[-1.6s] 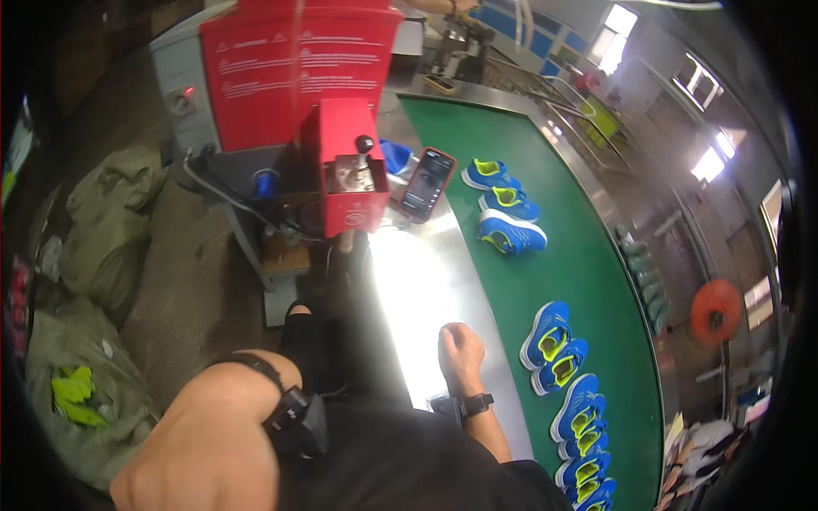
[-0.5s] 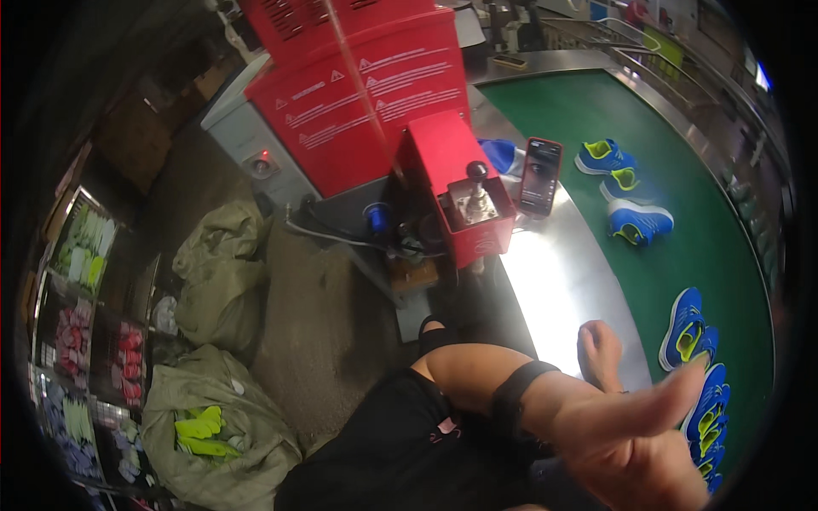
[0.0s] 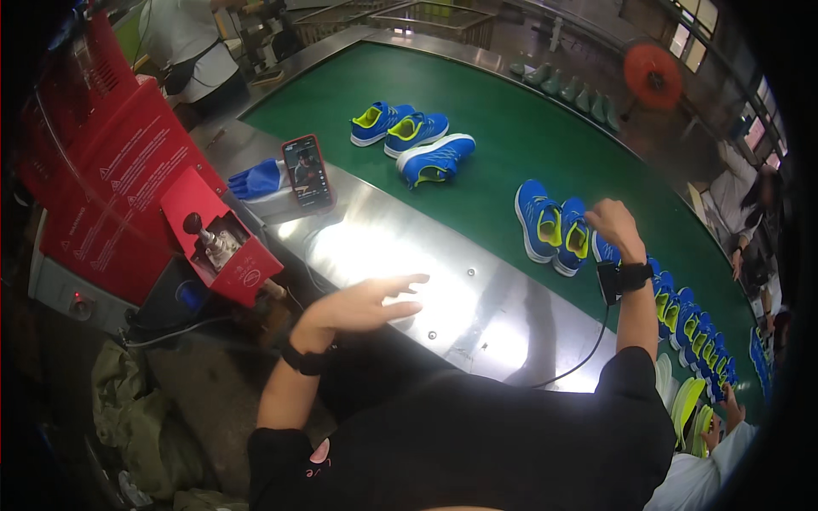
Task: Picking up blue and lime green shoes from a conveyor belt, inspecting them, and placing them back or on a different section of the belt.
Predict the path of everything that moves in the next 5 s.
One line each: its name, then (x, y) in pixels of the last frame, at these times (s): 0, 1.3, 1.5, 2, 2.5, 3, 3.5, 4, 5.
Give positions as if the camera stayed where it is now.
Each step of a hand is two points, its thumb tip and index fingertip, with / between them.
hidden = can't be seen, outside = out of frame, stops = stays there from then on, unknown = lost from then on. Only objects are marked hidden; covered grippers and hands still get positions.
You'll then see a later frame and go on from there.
pair of blue and lime sneakers: (552, 227) (330, 345) (323, 342) (305, 343) (260, 358) (274, 366) (429, 245) (608, 276) (608, 276)
pair of blue and lime sneakers: (435, 158) (435, 158) (435, 158) (435, 158) (435, 158) (435, 158) (435, 158) (435, 158) (479, 207)
left hand: (417, 308)/(427, 279) (294, 335)/(326, 314) (282, 335)/(311, 313) (270, 327)/(296, 300) (235, 339)/(262, 313) (254, 349)/(277, 326) (318, 282)/(370, 277) (351, 286)/(381, 276) unknown
right hand: (581, 219)/(590, 218) (357, 333)/(340, 301) (367, 333)/(343, 308) (353, 312)/(327, 299) (308, 325)/(287, 307) (316, 327)/(304, 316) (485, 244)/(488, 236) (509, 206)/(509, 191) (525, 222)/(518, 209)

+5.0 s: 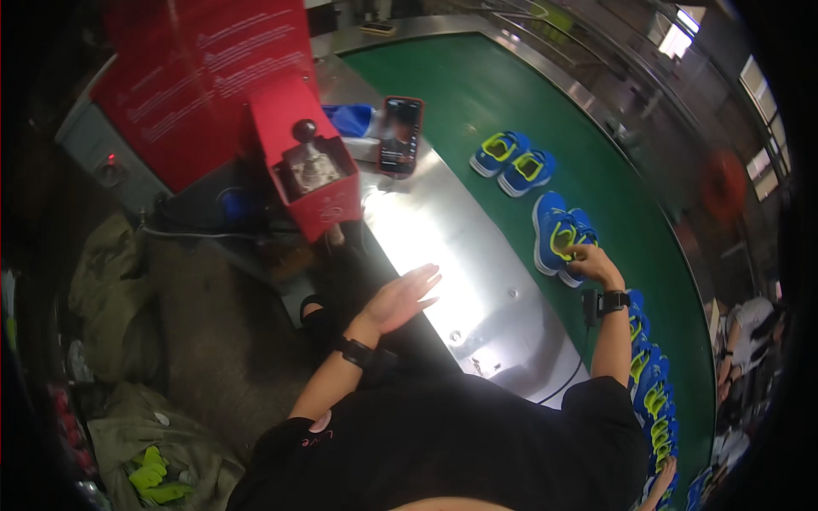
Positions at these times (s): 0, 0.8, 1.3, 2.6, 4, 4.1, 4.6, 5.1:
pair of blue and lime sneakers: (564, 239) (451, 293) (361, 315) (320, 319) (619, 309) stops
pair of blue and lime sneakers: (513, 162) (513, 162) (513, 162) (513, 162) (545, 204) (544, 207) (551, 217) (377, 339)
right hand: (573, 266)/(571, 253) (503, 263)/(494, 254) (417, 308)/(408, 271) (377, 307)/(363, 272) (539, 204)/(551, 208) (543, 216)/(554, 218) (558, 235)/(565, 238) (424, 288)/(412, 272)

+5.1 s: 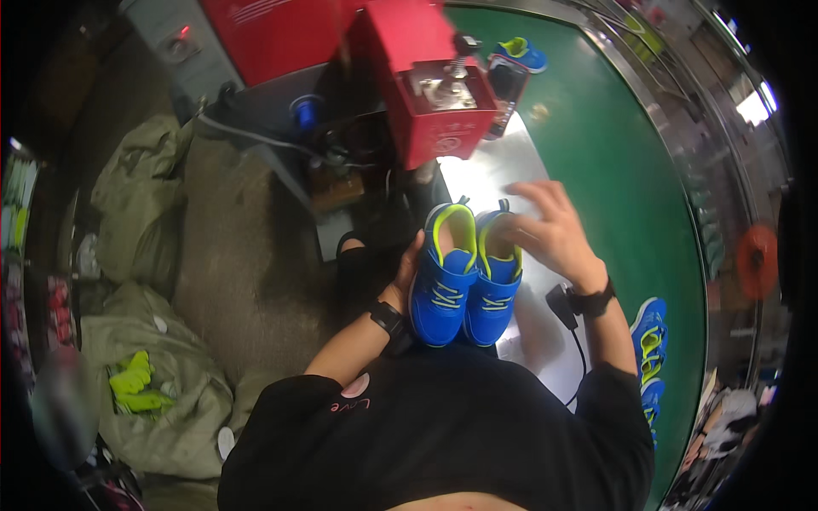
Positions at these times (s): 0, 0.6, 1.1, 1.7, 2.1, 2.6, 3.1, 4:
pair of blue and lime sneakers: (467, 275) (415, 189) (398, 227) (465, 230) (603, 230) (653, 285) (640, 330) (640, 330)
left hand: (418, 221)/(472, 229) (387, 168)/(451, 164) (368, 196)/(417, 192) (359, 203)/(405, 203) (441, 184)/(489, 202) (496, 212)/(505, 220) (529, 263)/(525, 224) (545, 259)/(538, 217)
right hand: (516, 239)/(511, 220) (503, 226)/(496, 199) (456, 238)/(453, 208) (457, 232)/(452, 209) (514, 222)/(507, 216) (646, 284)/(647, 286) (533, 205)/(547, 190) (546, 202)/(551, 187)

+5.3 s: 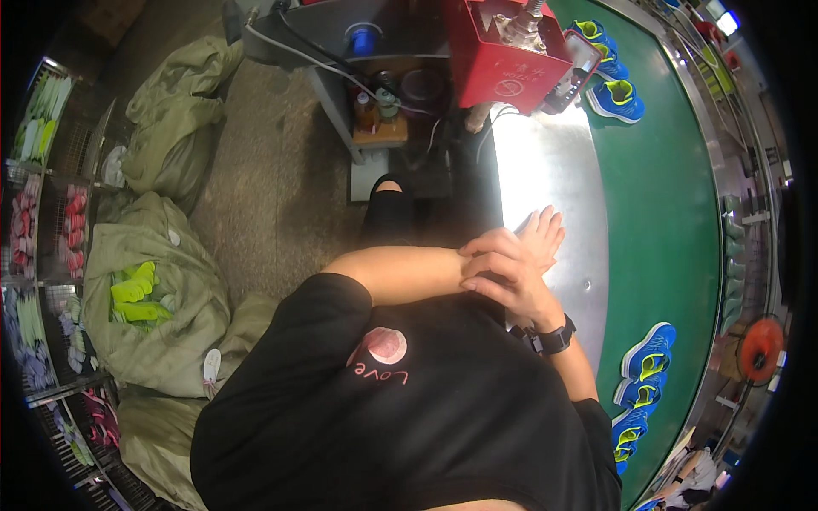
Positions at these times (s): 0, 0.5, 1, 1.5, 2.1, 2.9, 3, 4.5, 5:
left hand: (549, 261)/(560, 227) (552, 265)/(563, 232) (542, 272)/(560, 240) (546, 229)/(558, 221) (537, 184)/(545, 196) (541, 198)/(545, 172) (536, 202)/(541, 174) (523, 210)/(528, 174) (522, 209)/(529, 174)
right hand: (467, 285)/(469, 269) (468, 289)/(472, 273) (535, 249)/(536, 239) (511, 239)/(518, 211) (486, 266)/(473, 247) (575, 224)/(581, 212) (570, 223)/(576, 211) (568, 194)/(579, 182) (570, 199)/(579, 189)

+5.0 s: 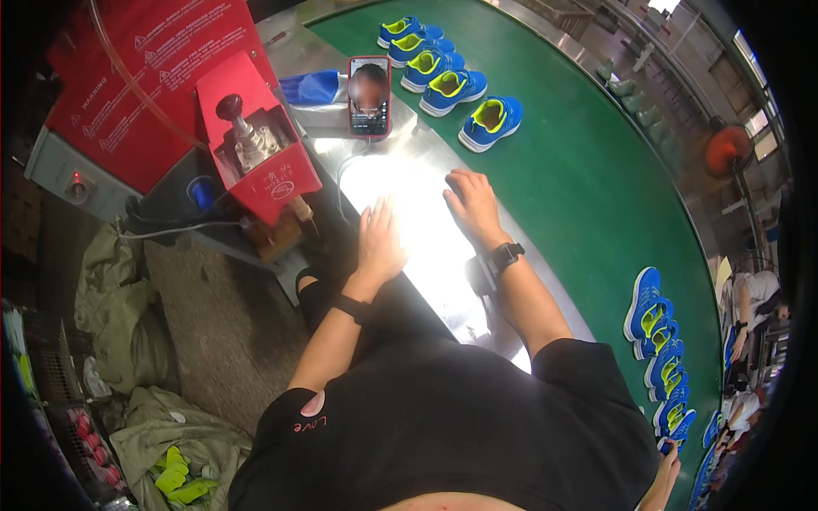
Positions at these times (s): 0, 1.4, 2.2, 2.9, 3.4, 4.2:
right hand: (449, 195)/(451, 181) (446, 199)/(449, 182) (342, 356)/(311, 345) (328, 390)/(298, 365) (328, 385)/(304, 371) (329, 377)/(306, 373)

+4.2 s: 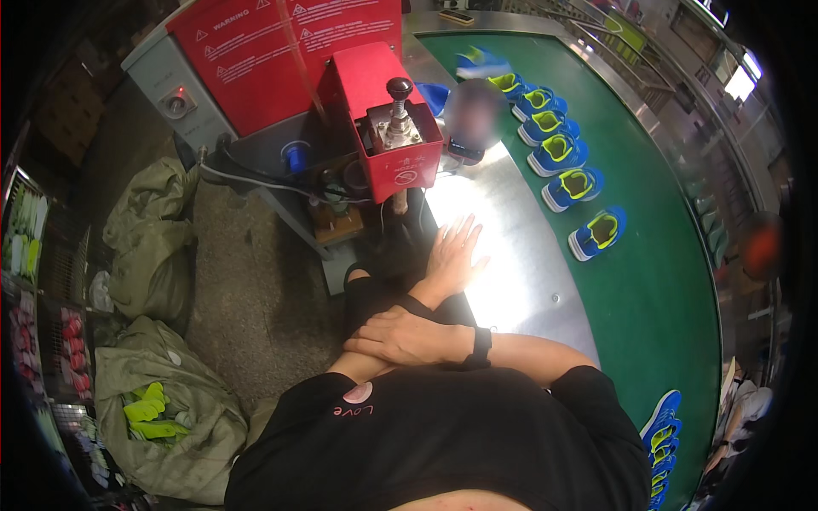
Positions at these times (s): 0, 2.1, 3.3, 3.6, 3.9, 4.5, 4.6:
pair of blue and lime sneakers: (585, 211) (585, 211) (585, 211) (585, 211) (585, 211) (585, 211) (620, 265)
right hand: (376, 354)/(354, 345) (375, 369)/(352, 349) (513, 271)/(510, 268) (506, 258)/(502, 257) (508, 261)/(505, 258) (559, 250)/(558, 244) (621, 251)/(623, 264)

